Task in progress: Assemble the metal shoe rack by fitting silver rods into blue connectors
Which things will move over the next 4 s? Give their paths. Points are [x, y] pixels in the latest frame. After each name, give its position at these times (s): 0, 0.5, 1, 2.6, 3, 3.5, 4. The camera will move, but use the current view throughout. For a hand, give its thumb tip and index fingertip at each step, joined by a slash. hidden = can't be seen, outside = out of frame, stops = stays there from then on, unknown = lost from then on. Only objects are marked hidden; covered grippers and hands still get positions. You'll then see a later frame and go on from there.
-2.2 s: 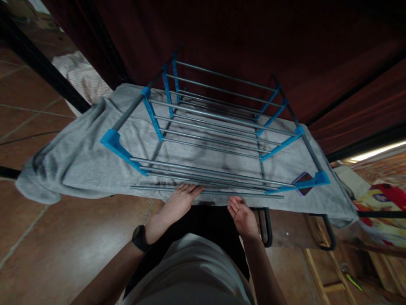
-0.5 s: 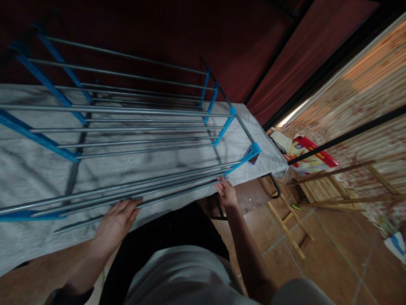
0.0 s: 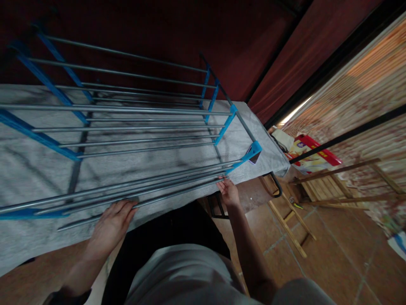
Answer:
left hand: [136, 212]/[137, 205] [132, 214]/[135, 206] [130, 214]/[134, 208] [80, 233]/[73, 223] [59, 237]/[54, 228] [48, 244]/[51, 227] [39, 235]/[51, 219]
right hand: [224, 179]/[225, 180] [226, 179]/[227, 181] [227, 179]/[227, 182] [226, 185]/[222, 181] [229, 192]/[224, 187] [227, 191]/[221, 185] [225, 192]/[220, 186]

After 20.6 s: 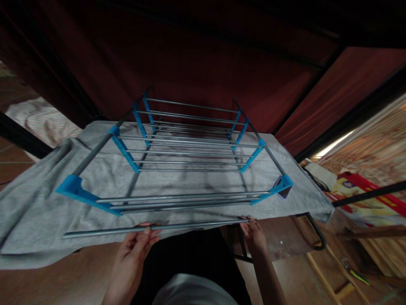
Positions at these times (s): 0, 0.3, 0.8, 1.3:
silver metal rod: [171, 226] [155, 218] [182, 187] [207, 222]
left hand: [151, 230]/[148, 228] [163, 223]/[165, 215] [199, 235]/[199, 214] [180, 235]/[200, 219]
right hand: [249, 220]/[249, 219] [235, 233]/[235, 230] [202, 250]/[200, 249] [228, 231]/[226, 226]

